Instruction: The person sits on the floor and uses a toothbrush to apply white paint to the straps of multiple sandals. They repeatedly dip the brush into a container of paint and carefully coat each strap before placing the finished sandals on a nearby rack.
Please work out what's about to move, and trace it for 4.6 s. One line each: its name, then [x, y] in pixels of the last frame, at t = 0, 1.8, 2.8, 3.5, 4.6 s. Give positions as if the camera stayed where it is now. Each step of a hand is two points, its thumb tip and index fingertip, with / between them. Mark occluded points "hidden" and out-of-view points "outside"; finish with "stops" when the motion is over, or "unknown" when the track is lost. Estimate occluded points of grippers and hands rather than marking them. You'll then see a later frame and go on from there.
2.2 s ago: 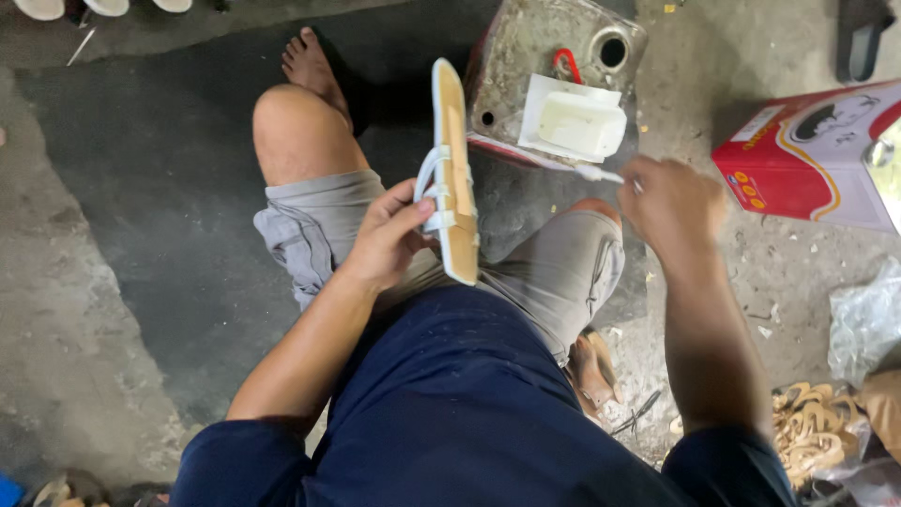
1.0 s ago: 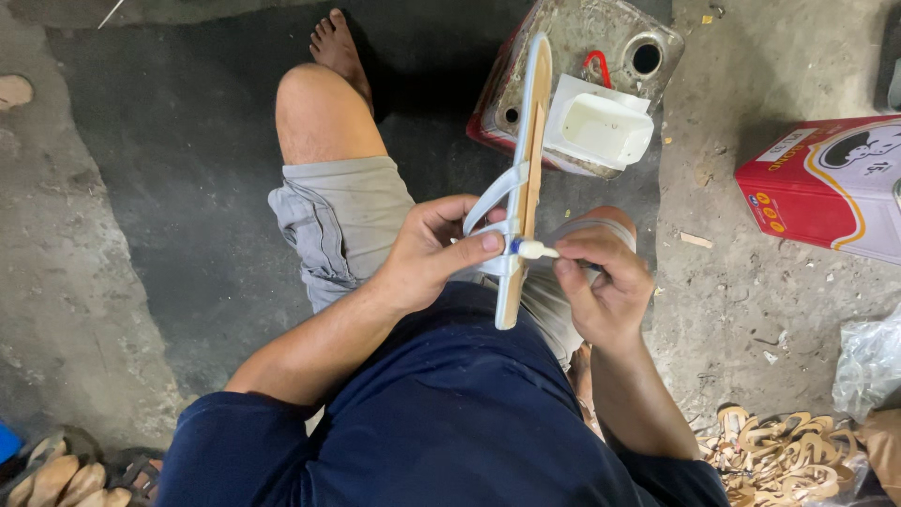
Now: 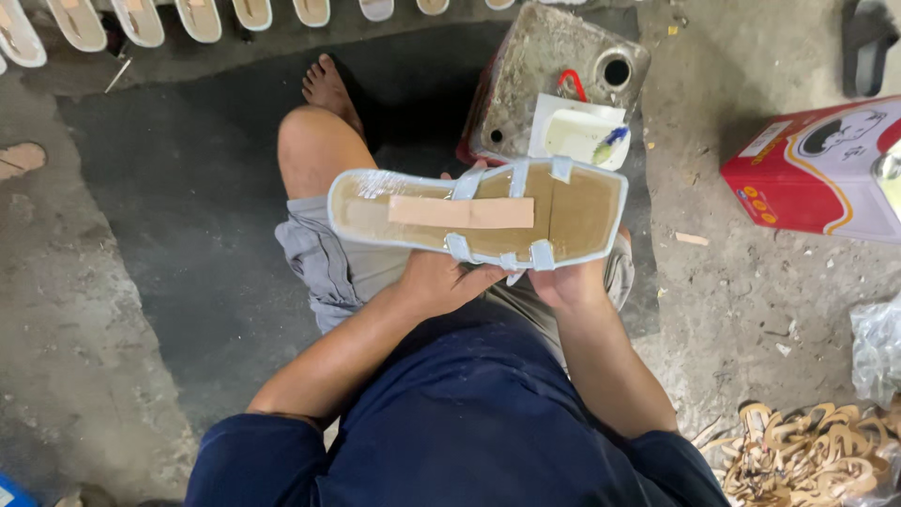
white and blue toothbrush: [597, 162] [556, 208] [596, 243] [636, 177] [546, 259]
pale blue strappy sandal: [479, 213] outside hidden hidden hidden
pale blue strappy sandal: hidden outside [533, 191] [474, 250] [502, 221]
left hand: [513, 267]/[510, 213] outside [497, 261]/[506, 232] [471, 267]/[455, 208] [511, 289]/[498, 255]
right hand: [574, 217]/[552, 183] [534, 205]/[545, 208] [540, 289]/[563, 259] [630, 194]/[629, 182] [549, 267]/[551, 252]

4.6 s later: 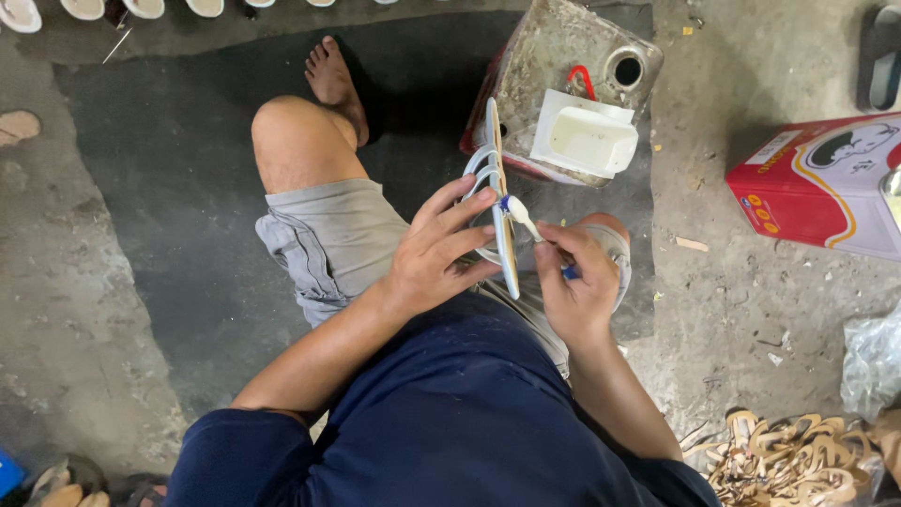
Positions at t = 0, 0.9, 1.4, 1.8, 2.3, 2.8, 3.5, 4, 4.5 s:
white and blue toothbrush: [539, 237] [549, 250] [550, 254] [549, 271] [559, 261] [564, 267] [563, 259] [561, 266] [562, 251]
pale blue strappy sandal: [500, 200] [515, 236] [520, 247] [521, 251] [538, 285] [547, 300] [532, 290] stops
left hand: [502, 266]/[489, 227] [506, 297]/[496, 233] [510, 308]/[494, 214] [510, 311]/[491, 194] [511, 326]/[508, 205] [505, 320]/[515, 203] [482, 241]/[502, 172] [485, 248]/[503, 171] [481, 263]/[504, 180]
right hand: [542, 245]/[545, 229] [550, 256]/[549, 246] [552, 263]/[556, 251] [550, 272]/[551, 262] [558, 261]/[562, 255] [567, 266]/[568, 258] [566, 257]/[569, 248] [565, 264]/[567, 255] [563, 252]/[562, 242]

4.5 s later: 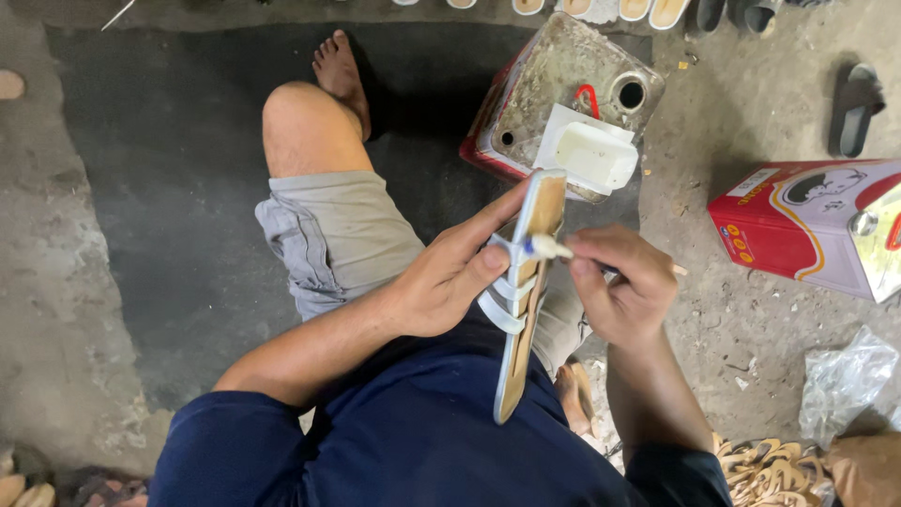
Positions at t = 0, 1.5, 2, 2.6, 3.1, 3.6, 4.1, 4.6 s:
white and blue toothbrush: [573, 253] [581, 227] [552, 254] [557, 261] [563, 281] [566, 289] stops
pale blue strappy sandal: [527, 296] [502, 274] [517, 288] [510, 296] [522, 294] [527, 270] [514, 243] [514, 249]
left hand: [502, 257]/[525, 179] [478, 218]/[488, 180] [494, 233]/[500, 184] [504, 254]/[515, 194] [507, 310]/[516, 200] [510, 317]/[510, 197] [508, 305]/[506, 250] [509, 311]/[509, 261]
right hand: [574, 255]/[574, 245] [583, 233]/[583, 220] [552, 255]/[559, 251] [566, 264]/[568, 257] [565, 280]/[573, 277] [568, 288]/[575, 282] [572, 290]/[579, 282] [574, 286]/[581, 278]

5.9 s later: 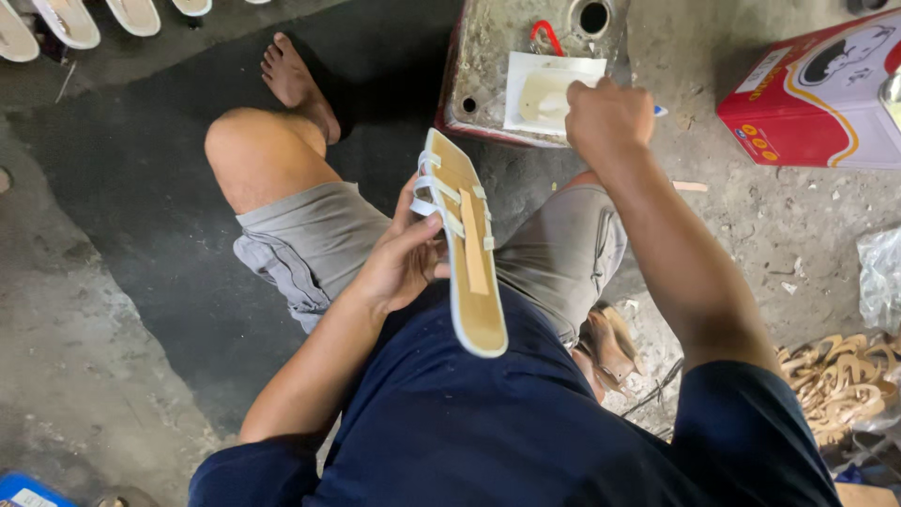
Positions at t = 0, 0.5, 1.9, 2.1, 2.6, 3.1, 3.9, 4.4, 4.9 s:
white and blue toothbrush: [614, 107] [536, 235] [536, 253] [534, 265] [535, 281] [590, 317] [602, 135] [611, 114] [498, 257]
pale blue strappy sandal: [463, 241] [471, 240] [479, 261] [472, 247] [459, 231] [444, 197] [465, 156] [420, 189] [450, 209]
left hand: [437, 218]/[435, 167] [453, 244]/[426, 162] [465, 269]/[447, 177] [454, 258]/[428, 169] [448, 250]/[410, 156] [412, 197]/[383, 140] [481, 227]/[438, 154] [457, 222]/[402, 160] [457, 229]/[430, 229]
right hand: [578, 109]/[581, 106] [534, 239]/[529, 225] [542, 253]/[542, 241] [538, 266]/[540, 256] [537, 280]/[538, 271] [533, 324]/[551, 285] [595, 138]/[610, 123] [615, 123]/[618, 117] [504, 262]/[497, 247]

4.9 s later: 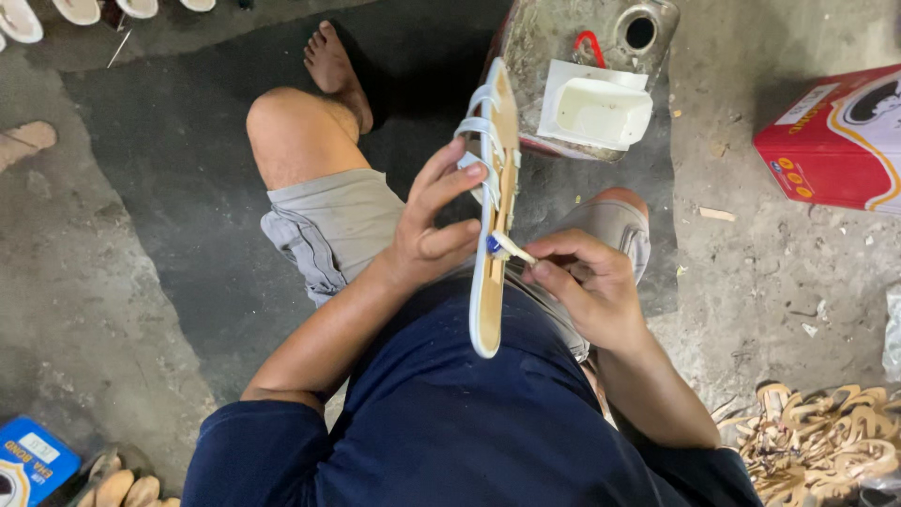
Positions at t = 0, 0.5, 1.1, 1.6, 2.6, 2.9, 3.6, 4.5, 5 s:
white and blue toothbrush: [532, 261] [532, 269] [534, 278] [572, 211] [569, 250] [569, 267] [566, 284] [660, 119] [625, 200]
pale blue strappy sandal: [493, 207] [479, 187] [477, 189] [534, 209] [526, 235] [523, 232] [521, 221] [474, 200] [494, 161]
left hand: [495, 228]/[472, 224] [480, 203]/[470, 197] [488, 203]/[466, 159] [517, 309]/[523, 192] [498, 312]/[512, 171] [493, 297]/[509, 163] [489, 275]/[506, 154] [437, 174]/[470, 173] [455, 228]/[476, 180]
right hand: [538, 267]/[532, 251] [535, 275]/[533, 260] [533, 282]/[535, 268] [571, 220]/[576, 202] [569, 253]/[573, 245] [567, 271]/[568, 262] [569, 283]/[569, 275] [628, 106]/[624, 102] [624, 204]/[626, 186]

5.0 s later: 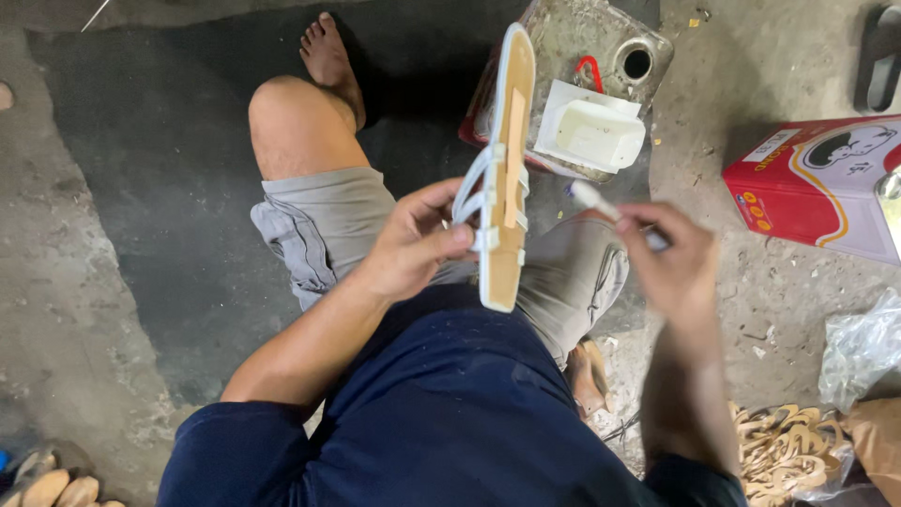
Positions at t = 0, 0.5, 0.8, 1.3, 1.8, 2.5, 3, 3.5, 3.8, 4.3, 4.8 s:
white and blue toothbrush: [619, 217] [563, 269] [573, 272] [604, 184] [647, 158] [694, 98] [621, 185] [604, 206] [587, 214] [607, 222] [625, 200]
pale blue strappy sandal: [504, 169] [535, 186] [531, 188] [528, 195] [503, 230] [514, 153] outside outside outside hidden hidden
pale blue strappy sandal: hidden hidden hidden hidden hidden outside outside outside outside [547, 161] [472, 251]
left hand: [463, 231]/[484, 187] [494, 275]/[513, 211] [493, 276]/[510, 211] [489, 279]/[513, 217] [525, 276]/[524, 222] [455, 185]/[404, 104] unknown
right hand: [619, 221]/[621, 204] [560, 269]/[565, 260] [566, 277]/[571, 266] [590, 203]/[586, 195] [614, 195]/[592, 174] [634, 137]/[629, 121] [577, 192]/[595, 188] [569, 211]/[581, 209] [545, 224]/[559, 224] [558, 267]/[567, 236] [624, 223]/[645, 207]

